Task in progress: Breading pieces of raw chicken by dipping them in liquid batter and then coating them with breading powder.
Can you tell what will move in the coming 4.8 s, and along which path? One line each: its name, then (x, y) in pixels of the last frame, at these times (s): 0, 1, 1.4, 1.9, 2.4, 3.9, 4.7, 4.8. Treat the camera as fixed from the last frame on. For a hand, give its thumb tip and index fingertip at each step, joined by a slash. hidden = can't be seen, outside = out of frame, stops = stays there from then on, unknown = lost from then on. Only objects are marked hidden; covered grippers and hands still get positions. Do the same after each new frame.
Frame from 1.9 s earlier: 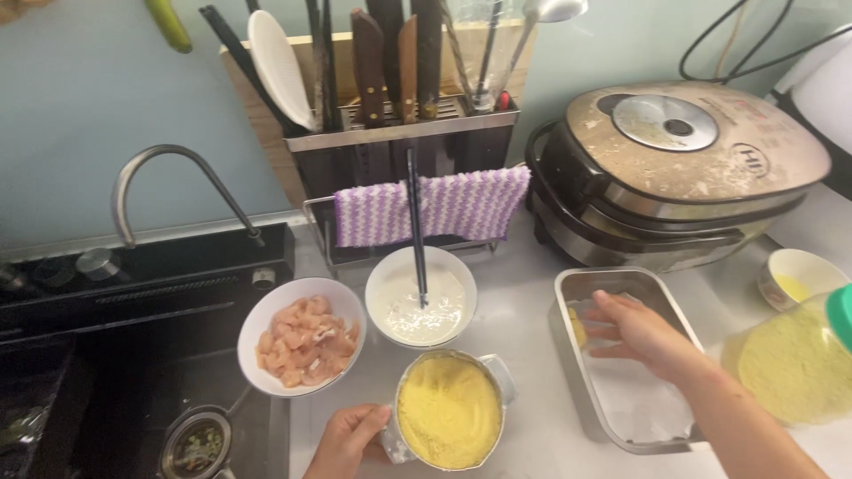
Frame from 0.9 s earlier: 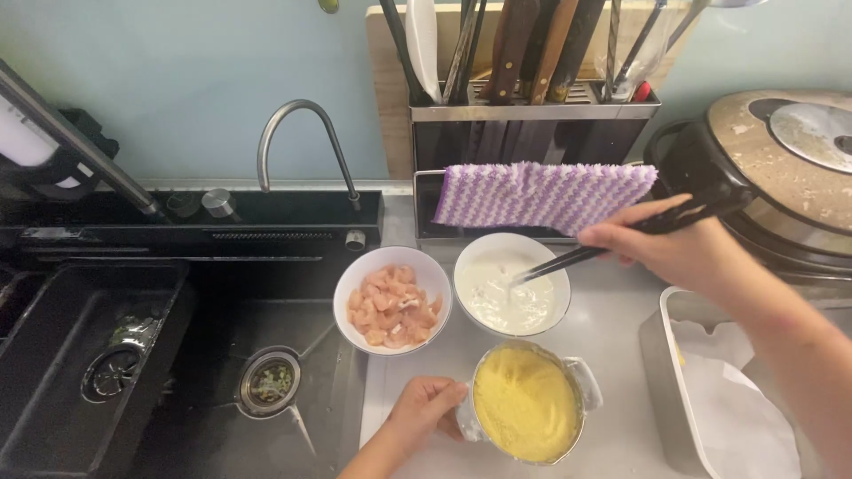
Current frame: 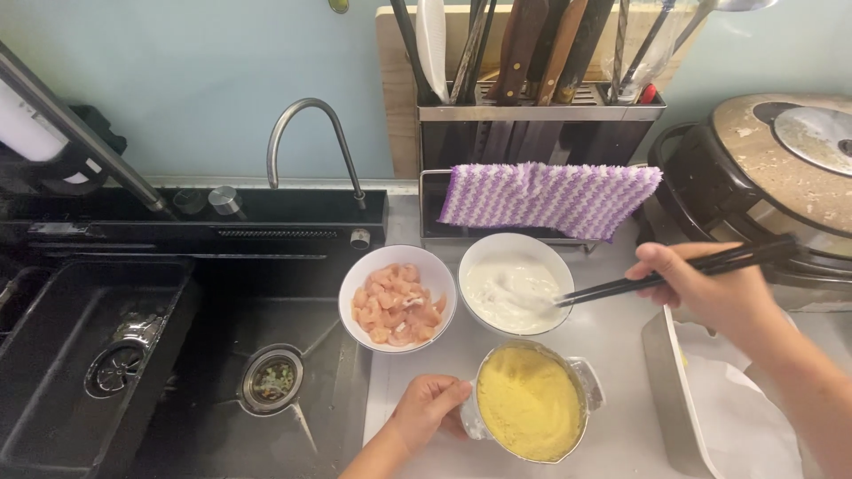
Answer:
pair of black chopsticks: (672, 274) (680, 260) (745, 252) (760, 258) (774, 267) (538, 214) (526, 211) (526, 211)
chicken piece: (535, 303) (521, 269) (550, 246) (554, 253) (554, 260) (519, 377) hidden hidden
right hand: (647, 248)/(637, 267) (733, 221)/(679, 256) (792, 208)/(722, 244) (820, 213)/(742, 251) (829, 218)/(746, 260) (517, 183)/(527, 222) (520, 398)/(514, 373) (513, 393)/(506, 360)

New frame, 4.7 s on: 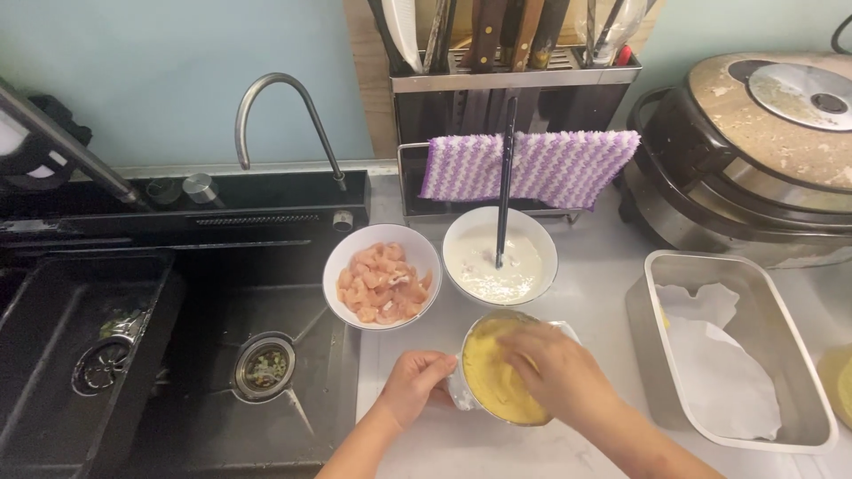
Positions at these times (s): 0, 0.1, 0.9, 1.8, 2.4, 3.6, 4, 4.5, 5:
pair of black chopsticks: (506, 182) (506, 182) (506, 182) (506, 182) (506, 182) (506, 182) (506, 182) (503, 183) (583, 212)
chicken piece: hidden hidden hidden hidden hidden (553, 318) (676, 312) (673, 315) (669, 318)
right hand: (506, 365)/(499, 342) (499, 362)/(492, 331) (496, 365)/(485, 337) (499, 362)/(483, 341) (501, 363)/(484, 339) (555, 333)/(534, 310) (689, 288)/(681, 279) (490, 188)/(500, 195) (554, 216)/(546, 217)

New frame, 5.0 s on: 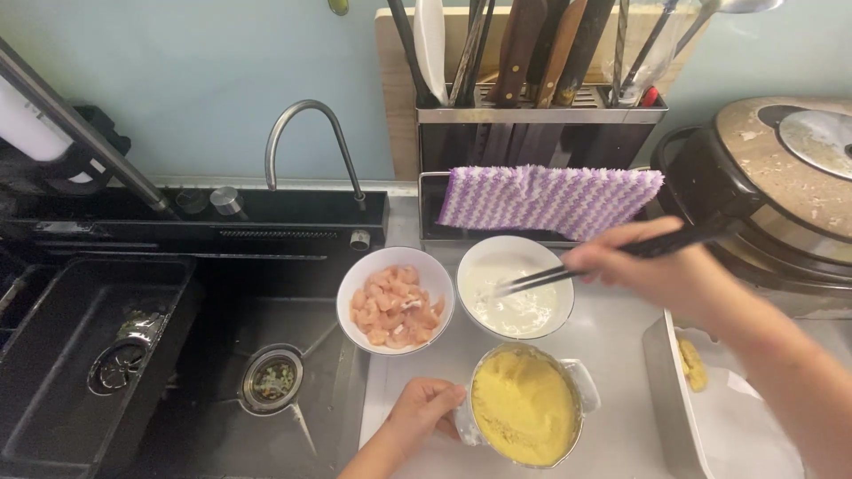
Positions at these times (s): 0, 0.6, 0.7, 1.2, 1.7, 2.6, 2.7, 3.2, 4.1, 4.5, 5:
pair of black chopsticks: (612, 258) (645, 278) (650, 280) (593, 322) (629, 275) (663, 284) (678, 286) (604, 327) (635, 281) (626, 334) (638, 281)
chicken piece: hidden hidden hidden hidden (501, 272) (528, 273) (529, 276) (520, 273) (506, 267) stops
right hand: (581, 259)/(572, 259) (663, 243)/(631, 272) (673, 244)/(640, 272) (556, 337)/(547, 323) (670, 244)/(631, 269) (643, 261)/(627, 270) (645, 267)/(633, 271) (565, 347)/(559, 317) (654, 254)/(620, 274) (588, 353)/(574, 326) (673, 250)/(630, 274)

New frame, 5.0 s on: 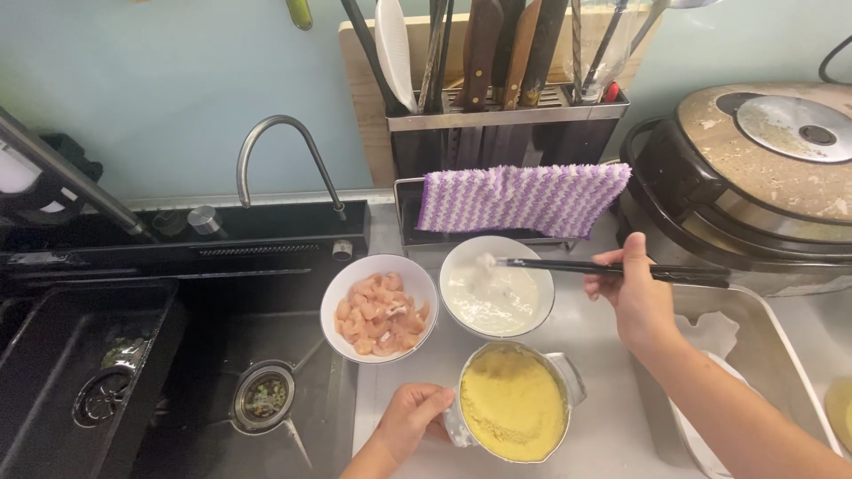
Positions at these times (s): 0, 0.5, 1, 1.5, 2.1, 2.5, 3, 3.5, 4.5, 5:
pair of black chopsticks: (610, 270) (683, 262) (702, 268) (711, 271) (725, 292) (625, 376) (532, 243) (498, 218) stops
chicken piece: (483, 269) (533, 256) (538, 256) (541, 255) (518, 278) (504, 389) (496, 386) (496, 386) hidden hidden
right hand: (640, 238)/(602, 264) (722, 225)/(670, 253) (740, 232)/(684, 260) (758, 235)/(695, 263) (776, 251)/(711, 285) (583, 359)/(587, 383) (513, 189)/(520, 239) (503, 322)/(504, 334) (490, 407)/(487, 355) (488, 402)/(487, 367)

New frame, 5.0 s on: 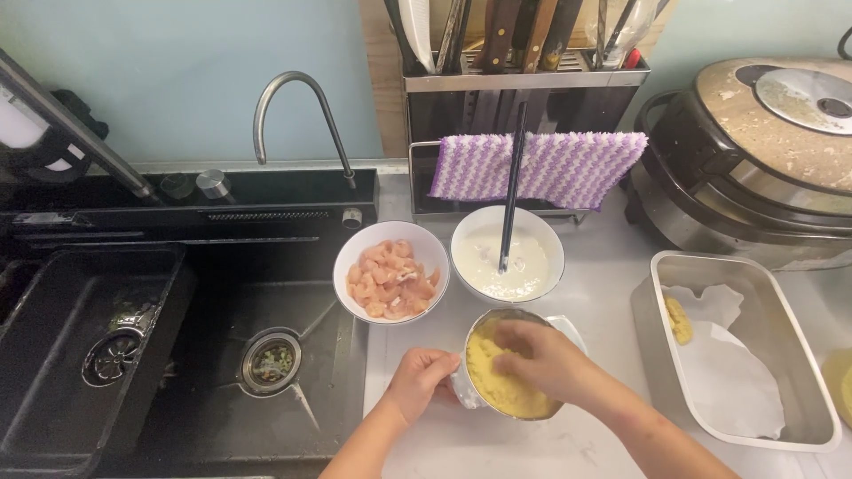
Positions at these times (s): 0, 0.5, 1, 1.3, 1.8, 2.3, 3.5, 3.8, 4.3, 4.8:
chicken piece: hidden hidden hidden hidden hidden hidden (608, 298) (715, 310) (704, 304) (704, 304)
right hand: (501, 363)/(498, 331) (499, 365)/(489, 342) (501, 360)/(485, 327) (502, 356)/(490, 331) (498, 344)/(490, 328) (501, 349)/(487, 333) (603, 291)/(587, 279) (715, 282)/(706, 285) (679, 214)/(659, 221) (502, 179)/(516, 197)

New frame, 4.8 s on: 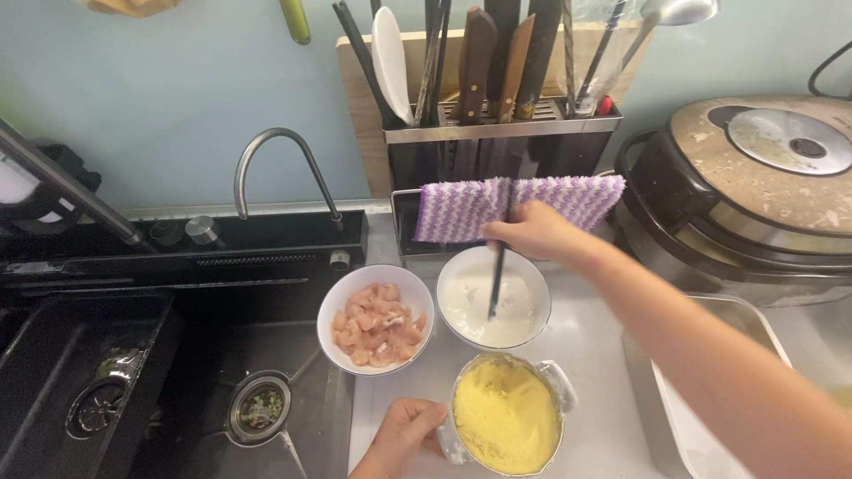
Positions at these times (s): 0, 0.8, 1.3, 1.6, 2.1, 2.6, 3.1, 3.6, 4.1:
pair of black chopsticks: (502, 242) (560, 280) (596, 277) (541, 305) (611, 274) (574, 285) (615, 287) (535, 322) (595, 274)
right hand: (485, 228)/(500, 244) (531, 278)/(529, 289) (583, 268)/(571, 267) (504, 320)/(504, 312) (611, 246)/(586, 266) (565, 259)/(553, 281) (652, 257)/(615, 279) (508, 341)/(496, 321) (621, 242)/(581, 267)

